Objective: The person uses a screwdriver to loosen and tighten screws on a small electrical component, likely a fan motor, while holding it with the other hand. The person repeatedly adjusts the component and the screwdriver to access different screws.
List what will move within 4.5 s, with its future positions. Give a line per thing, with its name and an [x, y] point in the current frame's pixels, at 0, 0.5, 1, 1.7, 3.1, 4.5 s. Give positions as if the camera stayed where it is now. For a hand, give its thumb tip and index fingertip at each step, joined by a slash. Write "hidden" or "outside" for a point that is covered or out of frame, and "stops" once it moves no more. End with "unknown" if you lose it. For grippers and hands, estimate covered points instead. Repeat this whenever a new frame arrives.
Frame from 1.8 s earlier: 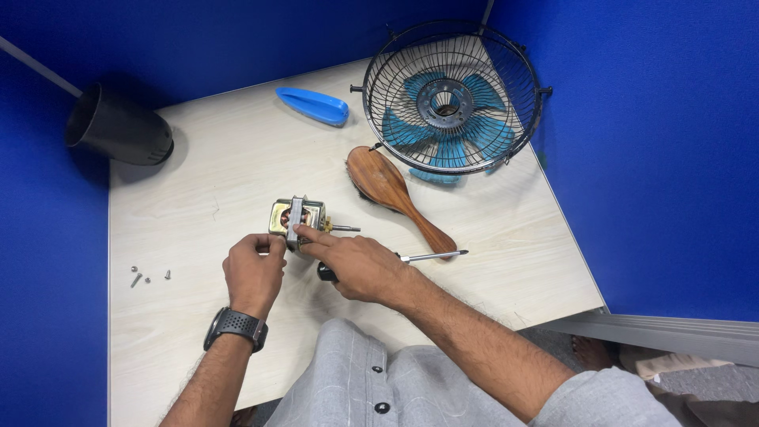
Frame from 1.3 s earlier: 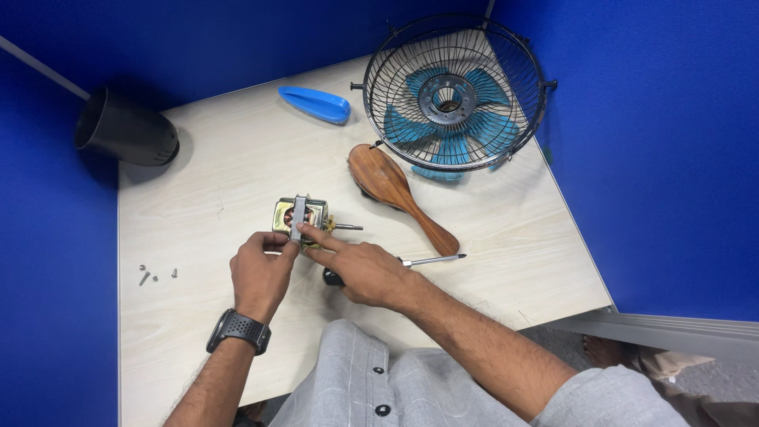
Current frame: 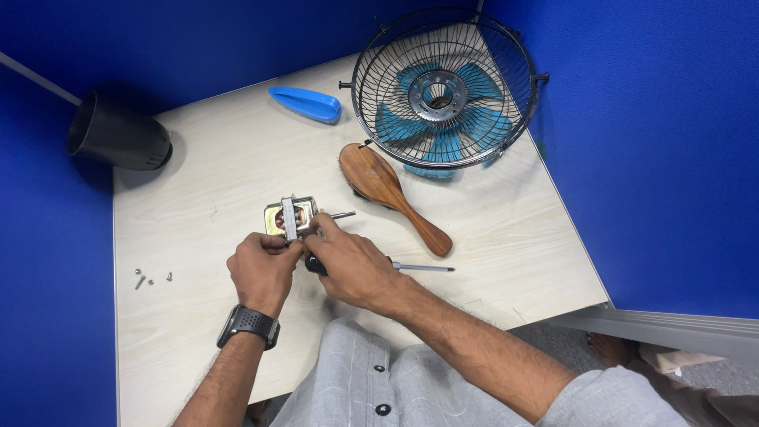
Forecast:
left hand: [298, 245]/[281, 248] [293, 242]/[283, 247] [281, 244]/[284, 247] [281, 239]/[284, 250] [279, 243]/[276, 254] [284, 245]/[278, 258]
right hand: [328, 271]/[318, 255] [312, 280]/[306, 257] [311, 279]/[305, 257] [318, 283]/[307, 259] stops

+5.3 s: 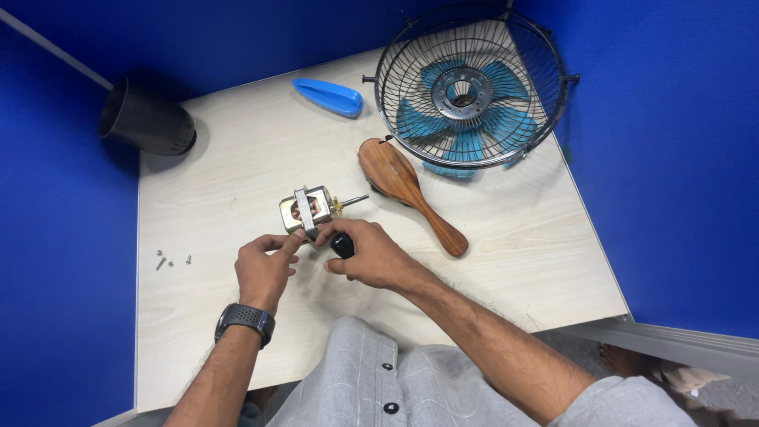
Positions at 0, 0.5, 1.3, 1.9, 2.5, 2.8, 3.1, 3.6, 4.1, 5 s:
left hand: [300, 234]/[294, 247] [301, 233]/[295, 245] [298, 235]/[294, 240] [296, 237]/[298, 245] [305, 230]/[311, 238] [304, 231]/[310, 238] stops
right hand: [329, 269]/[324, 249] [330, 274]/[326, 254] [327, 270]/[321, 247] [329, 277]/[318, 248] [337, 264]/[320, 227] [346, 269]/[321, 230] [329, 266]/[319, 232] [336, 265]/[321, 235] [338, 267]/[322, 238] [343, 267]/[319, 237]

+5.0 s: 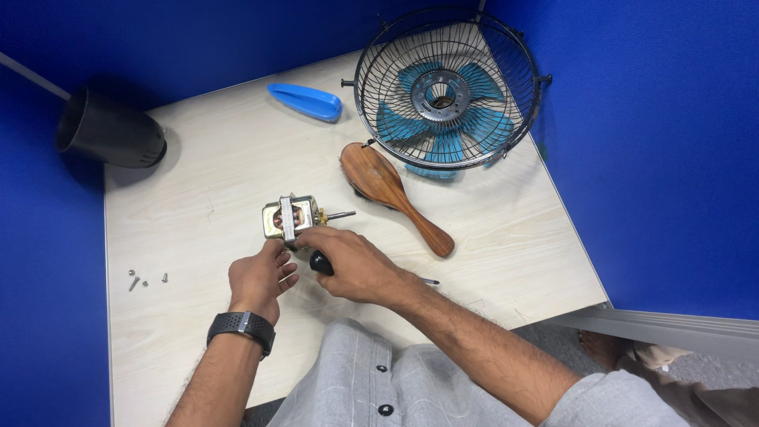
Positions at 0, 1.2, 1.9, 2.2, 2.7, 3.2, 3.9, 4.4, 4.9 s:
small metal fan motor: [291, 218] [295, 217] [292, 220] [289, 223] [291, 225] [290, 224] [296, 226] [297, 234] [311, 227]
black-handled screwdriver: [320, 262] [319, 255] [324, 255] [318, 268] [318, 266] [320, 272] [316, 281] [322, 257] [326, 264]
left hand: [280, 240]/[287, 251] [282, 241]/[287, 247] [278, 243]/[284, 247] [272, 237]/[275, 251] [271, 236]/[279, 247] [273, 237]/[277, 244] [278, 236]/[270, 244] [282, 242]/[280, 245] [292, 237]/[283, 240]
right hand: [327, 276]/[301, 246] [311, 278]/[300, 251] [311, 281]/[303, 255] [311, 292]/[297, 258] [306, 292]/[297, 248] [315, 298]/[295, 248] [321, 298]/[296, 240] [324, 265]/[295, 222] [331, 277]/[319, 240]

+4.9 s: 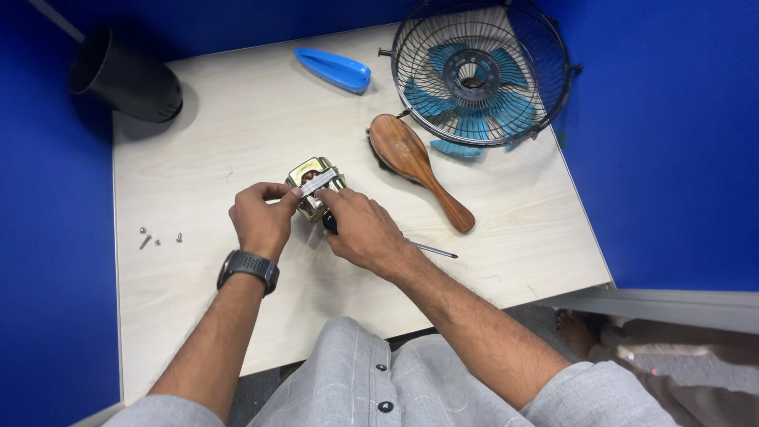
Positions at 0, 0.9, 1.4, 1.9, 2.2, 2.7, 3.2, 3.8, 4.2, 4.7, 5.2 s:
small metal fan motor: [317, 184] [317, 175] [304, 173] [298, 173] [301, 175] [301, 178] [294, 181] [288, 186] [293, 190] stops
black-handled screwdriver: [330, 222] [331, 221] [384, 219] [318, 206] [323, 207] [325, 205] [307, 200] [293, 195] [303, 194] stops
left hand: [296, 193]/[287, 196] [301, 195]/[290, 176] [293, 193]/[283, 176] [281, 190]/[273, 169] [284, 191]/[276, 182] [282, 195]/[269, 174] [289, 202]/[277, 192] [290, 208]/[283, 200] [291, 201]/[289, 207] [300, 200]/[295, 208] [289, 202]/[290, 205]
right hand: [334, 234]/[324, 197] [332, 238]/[321, 185] [316, 208]/[317, 188] [331, 217]/[295, 171] [337, 221]/[298, 176] [337, 218]/[297, 177] [310, 210]/[303, 175] [293, 206]/[279, 179] [297, 204]/[282, 180] stops

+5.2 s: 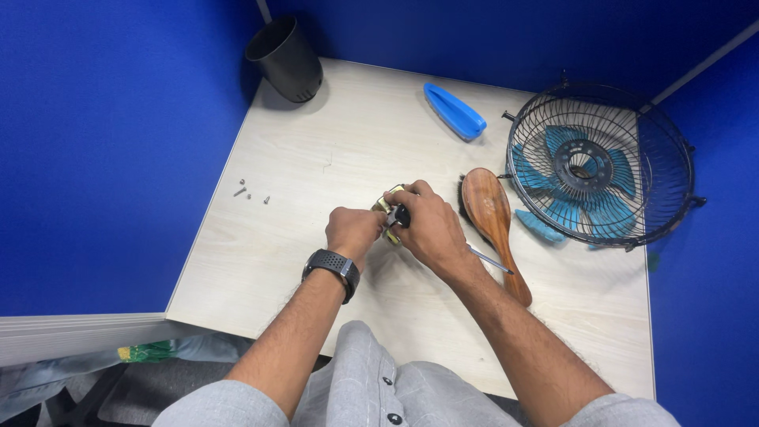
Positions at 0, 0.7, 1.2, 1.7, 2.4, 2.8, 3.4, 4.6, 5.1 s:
black-handled screwdriver: [402, 216] [410, 214] [417, 218] [411, 229] [407, 231] stops
long metal screw: hidden hidden hidden hidden hidden hidden hidden [339, 234] [284, 212]
left hand: [382, 218]/[380, 221] [317, 239]/[312, 233] [386, 228]/[377, 218] [386, 230]/[382, 212] [384, 221]/[385, 204] [382, 226]/[383, 207] [382, 225]/[370, 224] [329, 236]/[324, 239] [280, 216]/[277, 212]
right hand: [391, 229]/[390, 198] [399, 227]/[395, 198] [400, 225]/[399, 192] [395, 235]/[406, 195] [397, 242]/[404, 192] [398, 245]/[404, 196] stops

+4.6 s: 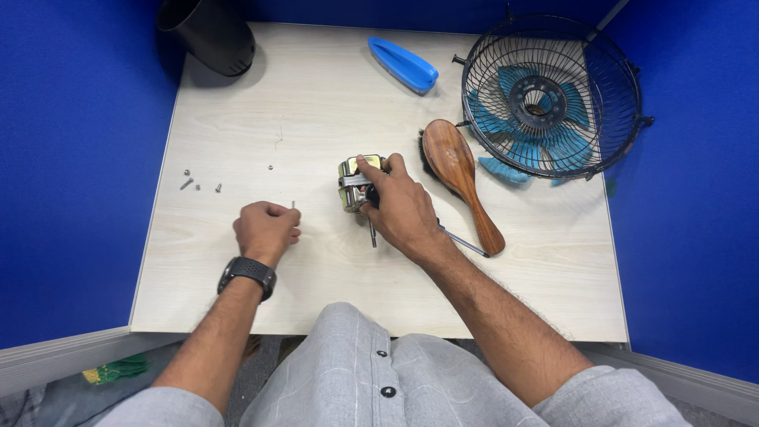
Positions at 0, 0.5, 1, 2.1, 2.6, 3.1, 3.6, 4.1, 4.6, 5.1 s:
small metal fan motor: [358, 183] [358, 183] [358, 183] [364, 186] [367, 183] [367, 186] [367, 187] [359, 187] [358, 210] [363, 206]
black-handled screwdriver: [372, 196] [374, 197] [375, 199] [378, 197] [385, 204] [387, 204] [390, 203] [397, 195] [427, 259] [431, 259]
long metal screw: [293, 206] [233, 194] [235, 166] stops
left hand: [294, 213]/[290, 218] [240, 202]/[235, 199] [309, 200]/[299, 191] [366, 215]/[357, 149] [365, 221]/[359, 151] [364, 223]/[356, 162] [370, 226]/[355, 168] [379, 221]/[338, 179] [366, 218]/[364, 215] [363, 207]/[343, 203]
right hand: [365, 212]/[361, 161] [364, 214]/[362, 163] [366, 212]/[360, 161] [375, 207]/[365, 164] [375, 213]/[368, 174] [374, 217]/[366, 179] [374, 219]/[366, 177] [374, 209]/[378, 180] [375, 185]/[384, 191] [363, 211]/[388, 191]

